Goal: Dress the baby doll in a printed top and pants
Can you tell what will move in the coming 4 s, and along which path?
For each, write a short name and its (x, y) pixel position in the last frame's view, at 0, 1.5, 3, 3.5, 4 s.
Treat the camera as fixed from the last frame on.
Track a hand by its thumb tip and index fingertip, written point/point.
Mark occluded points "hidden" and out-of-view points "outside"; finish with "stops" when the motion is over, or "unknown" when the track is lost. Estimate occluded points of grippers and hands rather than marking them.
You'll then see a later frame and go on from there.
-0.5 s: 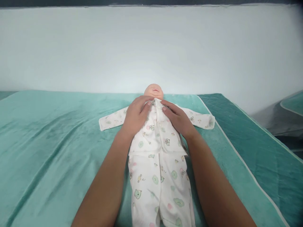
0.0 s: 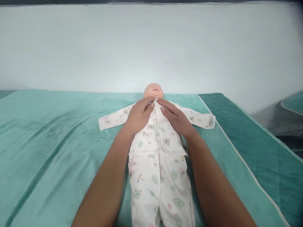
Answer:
printed baby top: (157, 128) (156, 121) (157, 131) stops
left hand: (153, 105)/(157, 99) (98, 130)/(101, 117) outside/(147, 204) outside outside
right hand: (162, 109)/(154, 101) (206, 125)/(206, 119) outside outside outside

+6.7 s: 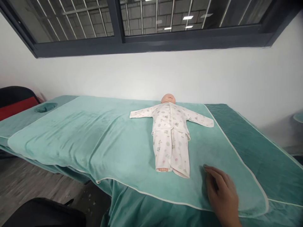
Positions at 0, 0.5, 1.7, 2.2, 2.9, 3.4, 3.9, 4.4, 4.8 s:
bundle of white clothes with teal print: hidden (91, 166) (214, 142) (223, 145) (217, 130) stops
right hand: (207, 177)/(205, 171) (152, 191)/(160, 161) (210, 147)/(214, 133) (222, 155)/(218, 149) (169, 102)/(172, 104) (171, 101)/(172, 104) (174, 106)/(172, 105) (173, 106)/(173, 107) (173, 105)/(174, 107)

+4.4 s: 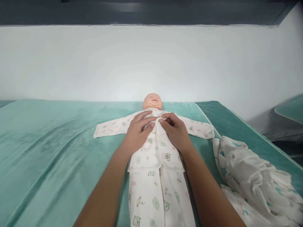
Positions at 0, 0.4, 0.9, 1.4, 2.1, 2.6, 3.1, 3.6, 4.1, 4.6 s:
left hand: (153, 123)/(160, 120) (151, 126)/(159, 120) (152, 127)/(160, 120) (159, 135)/(159, 137) (157, 138)/(156, 139) (154, 137)/(157, 136) (155, 134)/(157, 143) (157, 134)/(156, 141) (160, 136)/(155, 142) (139, 120)/(135, 126)
right hand: (161, 120)/(161, 121) (161, 120)/(162, 122) (162, 121)/(162, 125) (167, 116)/(167, 120) (157, 126)/(159, 131) (158, 126)/(157, 129) (161, 125)/(161, 127) (161, 124)/(161, 127) (158, 127)/(157, 130) (177, 114)/(174, 121)

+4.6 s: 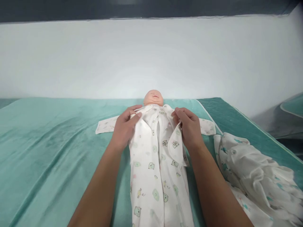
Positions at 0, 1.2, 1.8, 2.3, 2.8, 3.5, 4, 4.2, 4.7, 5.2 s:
baby doll: (157, 140) (157, 140) (151, 133) (154, 137) (162, 139) (155, 138) (157, 135) (157, 135) (154, 136) (150, 135)
printed baby top: (157, 134) (155, 127) (151, 128) (126, 136) (131, 139) (127, 139) (157, 132) (184, 139) (187, 137) (184, 135)
left hand: (139, 115)/(135, 122) (122, 116)/(125, 115) (122, 115)/(125, 114) (120, 116)/(123, 114) (118, 123)/(123, 117) (118, 119)/(119, 119) (119, 124)/(122, 114) (132, 120)/(141, 110) (176, 122)/(177, 118) (171, 121)/(173, 118)
right hand: (177, 109)/(174, 117) (180, 112)/(173, 112) (130, 121)/(130, 122) (128, 123)/(127, 120) (137, 116)/(139, 115) (139, 107)/(134, 106) (182, 116)/(176, 111) (185, 115)/(180, 111) stops

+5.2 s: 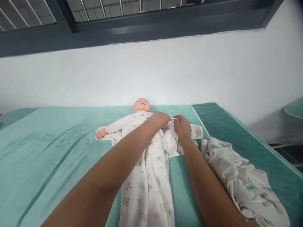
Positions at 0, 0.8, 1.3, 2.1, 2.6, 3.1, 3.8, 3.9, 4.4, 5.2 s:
baby doll: (143, 139) (136, 137) stops
printed baby top: (173, 140) (170, 137) (169, 139) (175, 147) stops
printed baby pants: (146, 175) (146, 175) (146, 175) (143, 176) (142, 178) (145, 183) (146, 183) (147, 181) (146, 177) (146, 183)
left hand: (163, 127)/(165, 124) (153, 116)/(157, 113) (151, 111)/(153, 109) (135, 124)/(132, 120) (132, 123)/(131, 123) (125, 138)/(124, 142) (127, 150)/(124, 142) (128, 146)/(124, 140) (128, 147)/(124, 150) (128, 154)/(126, 158)
right hand: (177, 121)/(173, 118) (179, 118)/(178, 115) (175, 127)/(169, 117) (139, 120)/(141, 118) (149, 118)/(152, 125) (153, 138)/(160, 140) (150, 139)/(160, 145) (150, 137)/(158, 143) (154, 134)/(157, 139) (160, 159)/(160, 158)

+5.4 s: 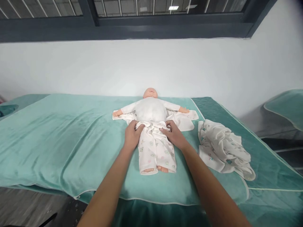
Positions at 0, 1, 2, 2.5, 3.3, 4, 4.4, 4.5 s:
printed baby pants: (156, 148) (158, 144) (159, 159) (155, 171) (165, 171) (158, 151) (126, 145) (128, 148)
left hand: (143, 125)/(140, 128) (166, 170)/(161, 149) (146, 167)/(147, 153) (128, 224)/(127, 184) unknown
right hand: (162, 131)/(165, 128) (168, 135)/(165, 133) (165, 172)/(164, 165) (163, 172)/(193, 168) unknown

